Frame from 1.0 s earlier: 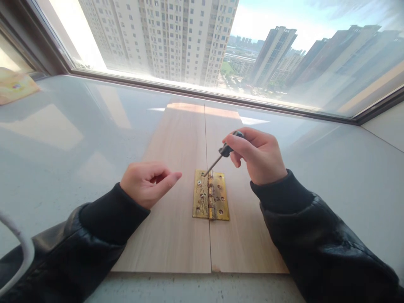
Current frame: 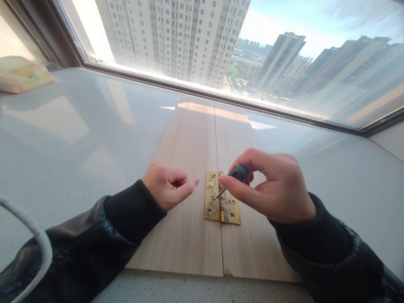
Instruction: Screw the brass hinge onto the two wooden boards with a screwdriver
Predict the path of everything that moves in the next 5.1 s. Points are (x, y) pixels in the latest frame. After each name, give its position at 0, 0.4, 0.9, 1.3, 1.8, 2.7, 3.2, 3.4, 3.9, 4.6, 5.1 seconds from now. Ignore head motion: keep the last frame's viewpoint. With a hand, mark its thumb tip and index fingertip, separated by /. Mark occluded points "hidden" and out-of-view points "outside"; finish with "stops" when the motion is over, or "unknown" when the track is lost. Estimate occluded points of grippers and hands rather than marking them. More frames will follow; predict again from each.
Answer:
black-handled screwdriver: (235, 177) (239, 179) (239, 184) (238, 185) (235, 191) (239, 196) (240, 190) (236, 191) (229, 193) (231, 193) (234, 189)
right hand: (222, 179)/(238, 182) (220, 184)/(269, 191) (238, 191)/(257, 201) (239, 189)/(234, 185) (237, 198)/(226, 192) (241, 203)/(237, 199) (234, 191)/(251, 197) (234, 197)/(236, 196) (223, 195)/(226, 193) (225, 197)/(227, 194) (229, 193)/(222, 180)

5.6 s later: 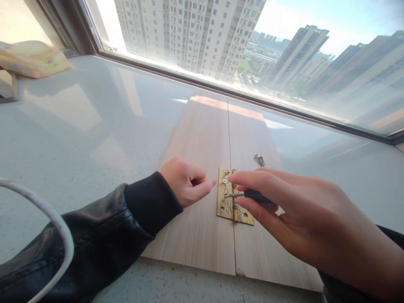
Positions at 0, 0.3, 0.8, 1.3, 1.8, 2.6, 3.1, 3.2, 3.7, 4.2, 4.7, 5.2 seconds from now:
right hand: (248, 200)/(231, 187) (255, 207)/(240, 200) unknown

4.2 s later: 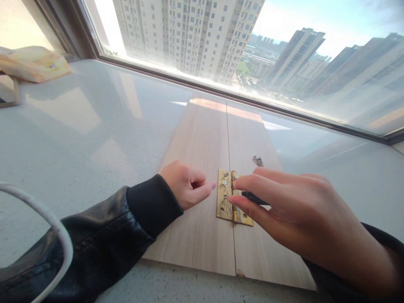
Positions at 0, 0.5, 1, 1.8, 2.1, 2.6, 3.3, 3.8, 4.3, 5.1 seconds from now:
right hand: (240, 198)/(242, 195) (245, 199)/(235, 191) (248, 200)/(238, 196) (254, 206)/(244, 204) (230, 197)/(258, 201) (247, 199)/(234, 184) (248, 204)/(234, 190) (244, 199)/(241, 196) (248, 202)/(249, 202) (248, 197)/(252, 195)

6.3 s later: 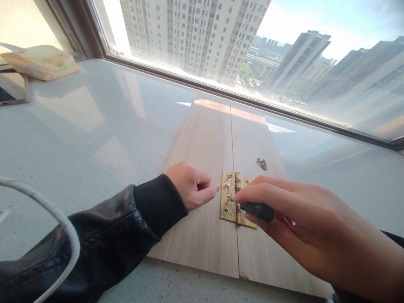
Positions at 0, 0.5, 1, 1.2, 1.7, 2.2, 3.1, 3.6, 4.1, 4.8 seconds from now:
black-handled screwdriver: (252, 209) (251, 198) (251, 195) (250, 193) (257, 200) (254, 200) (256, 200) (257, 199) (257, 198) (255, 200)
right hand: (258, 211)/(237, 207) (247, 205)/(240, 197) (244, 201)/(251, 199) (242, 200)/(237, 189) (250, 209)/(244, 199) (249, 203)/(251, 207) (245, 203)/(261, 213) (260, 212)/(251, 223) (246, 196)/(265, 209) (243, 201)/(257, 208)

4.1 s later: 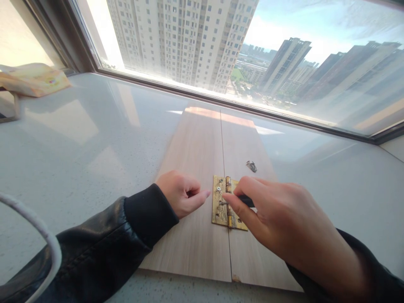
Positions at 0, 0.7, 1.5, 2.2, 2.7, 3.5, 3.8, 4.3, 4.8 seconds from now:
black-handled screwdriver: (242, 200) (241, 203) (236, 210) (238, 201) (231, 190) (231, 198) (228, 200) (227, 205) (229, 209)
small metal screw: (220, 203) (218, 203) (216, 203) (219, 204) hidden hidden hidden (242, 210) (240, 209)
left hand: (207, 191)/(187, 202) (208, 192)/(187, 202) (208, 191)/(187, 203) (250, 228)/(205, 211) (248, 192)/(210, 197) (244, 201)/(211, 209) (250, 205)/(208, 206) (234, 206)/(216, 212) (237, 207)/(217, 211)
right hand: (232, 200)/(250, 211) (230, 204)/(243, 211) (239, 214)/(232, 215) (224, 203)/(258, 207) (245, 181)/(271, 180) (264, 148)/(271, 163) stops

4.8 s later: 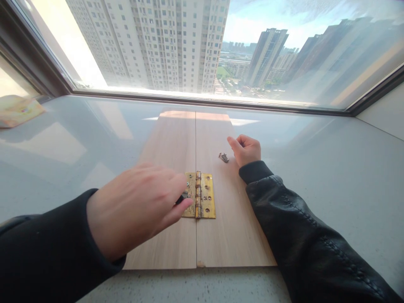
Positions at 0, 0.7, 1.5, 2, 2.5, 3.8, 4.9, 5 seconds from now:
black-handled screwdriver: (181, 199) (174, 197) (171, 194) (165, 189) (165, 188) (180, 194) (182, 192) (181, 197)
left hand: (187, 195)/(169, 203) (181, 197)/(165, 199) (180, 195)/(158, 199) (178, 182)/(152, 199) (178, 178)/(146, 198) (189, 193)/(165, 201) (186, 196)/(169, 204) (185, 196)/(166, 203)

